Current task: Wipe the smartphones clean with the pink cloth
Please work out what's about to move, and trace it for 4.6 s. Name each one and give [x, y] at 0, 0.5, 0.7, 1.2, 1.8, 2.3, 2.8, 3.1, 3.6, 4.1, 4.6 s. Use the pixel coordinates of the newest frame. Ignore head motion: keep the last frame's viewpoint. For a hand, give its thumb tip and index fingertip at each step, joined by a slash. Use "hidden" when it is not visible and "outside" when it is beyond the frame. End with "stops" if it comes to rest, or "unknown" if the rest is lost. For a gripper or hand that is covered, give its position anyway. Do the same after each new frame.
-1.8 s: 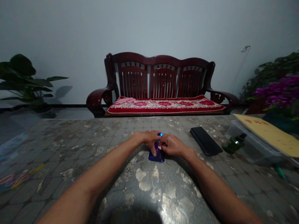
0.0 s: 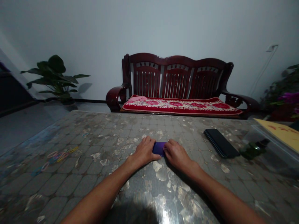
purple-backed smartphone: [159, 149] [163, 149] [164, 148] [169, 149] [171, 148] [169, 148] [169, 146] [169, 146] [167, 144] [160, 137] [163, 145]
pink cloth: [164, 147] [173, 148] [168, 149] [189, 154] [191, 156] [189, 155] [189, 153] [189, 152] [187, 150] [189, 139] [180, 131]
left hand: [159, 157]/[155, 146] [159, 157]/[155, 147] [159, 158]/[158, 148] [158, 157]/[163, 148] [158, 159]/[164, 147] [157, 156]/[159, 145] [157, 154]/[159, 143] [157, 149]/[159, 142] [156, 148]/[159, 142] [156, 150]/[162, 140] [163, 155]/[168, 142]
right hand: [165, 149]/[165, 151] [175, 150]/[173, 151] [171, 153]/[168, 154] [184, 151]/[182, 150] [184, 151]/[185, 152] [183, 149]/[187, 153] [184, 148]/[188, 152] [183, 147]/[187, 151] [181, 143]/[183, 146] [184, 131]/[182, 130] [182, 135]/[178, 134]

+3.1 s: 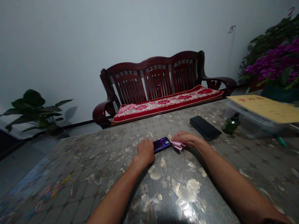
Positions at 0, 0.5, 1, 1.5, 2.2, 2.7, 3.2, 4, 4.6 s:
purple-backed smartphone: [160, 145] [157, 144] [149, 140] [151, 146] [151, 145] [156, 147] [150, 143] [142, 142] [141, 144]
pink cloth: [178, 145] [175, 143] [171, 134] [156, 130] [158, 125] [155, 132] [148, 144] [143, 151] [141, 149]
left hand: [149, 151]/[150, 144] [147, 151]/[150, 144] [147, 153]/[152, 141] [152, 156]/[156, 142] [156, 152]/[159, 144] [151, 142]/[160, 146] [142, 140]/[154, 142] [134, 137]/[148, 136] [133, 139]/[145, 135]
right hand: [171, 142]/[175, 145] [168, 139]/[170, 142] [164, 128]/[165, 127] [159, 133]/[155, 133] [161, 130]/[156, 129] [157, 139]/[152, 138] [151, 151]/[147, 150] [147, 159]/[143, 160] [148, 156]/[140, 156]

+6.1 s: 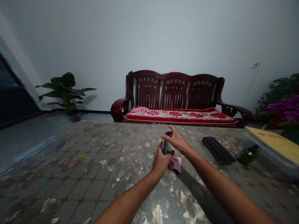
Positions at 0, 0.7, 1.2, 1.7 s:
purple-backed smartphone: [166, 144] [174, 147] [177, 149] [186, 148]
left hand: [173, 151]/[164, 141] [183, 159]/[170, 144] [186, 161]/[173, 145] [187, 163]/[174, 145]
right hand: [160, 136]/[167, 125] [170, 135]/[176, 124] [173, 138]/[177, 125] [182, 133]/[187, 121]

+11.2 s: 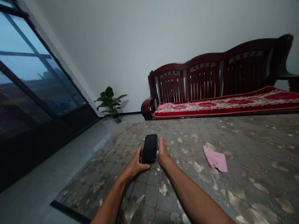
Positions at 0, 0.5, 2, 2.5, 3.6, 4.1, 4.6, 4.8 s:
purple-backed smartphone: [149, 148] [148, 148] [146, 143] [149, 141] stops
pink cloth: [215, 159] [215, 159] [215, 159] [216, 160] [219, 156] [223, 155] stops
stack of black smartphones: [150, 152] [148, 151] [149, 146] stops
left hand: [150, 166]/[142, 145] [146, 162]/[145, 145] [132, 146]/[131, 140] [153, 142]/[142, 133] [151, 150]/[145, 138] [151, 151]/[144, 137] unknown
right hand: [161, 137]/[159, 135] [154, 140]/[156, 137] [193, 142]/[189, 140] [212, 160]/[204, 142] [214, 156]/[206, 153] [215, 154]/[206, 148] [213, 152]/[207, 148] [213, 150]/[208, 147]

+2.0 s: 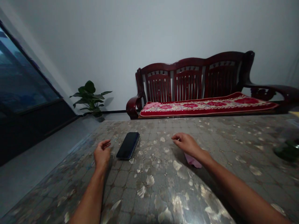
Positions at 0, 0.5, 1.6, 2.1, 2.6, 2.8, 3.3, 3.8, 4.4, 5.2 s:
purple-backed smartphone: [128, 144] [131, 142] [131, 142] [131, 143] [130, 141] [130, 141] [176, 144] [181, 145] [182, 146] [183, 152]
pink cloth: [193, 161] [192, 158] [196, 155] [198, 153] [197, 152] [198, 152] [205, 140] [206, 138] [206, 137] [189, 138]
left hand: [111, 148]/[111, 141] [135, 143]/[124, 134] [133, 151]/[127, 139] [133, 152]/[126, 138] unknown
right hand: [174, 141]/[171, 140] [190, 158]/[184, 141] [192, 154]/[186, 151] [193, 152]/[186, 147] [191, 151]/[187, 147] [191, 149]/[187, 146] [198, 139]/[195, 134] [200, 138]/[196, 131] [198, 135]/[197, 133] [189, 139]/[185, 136]

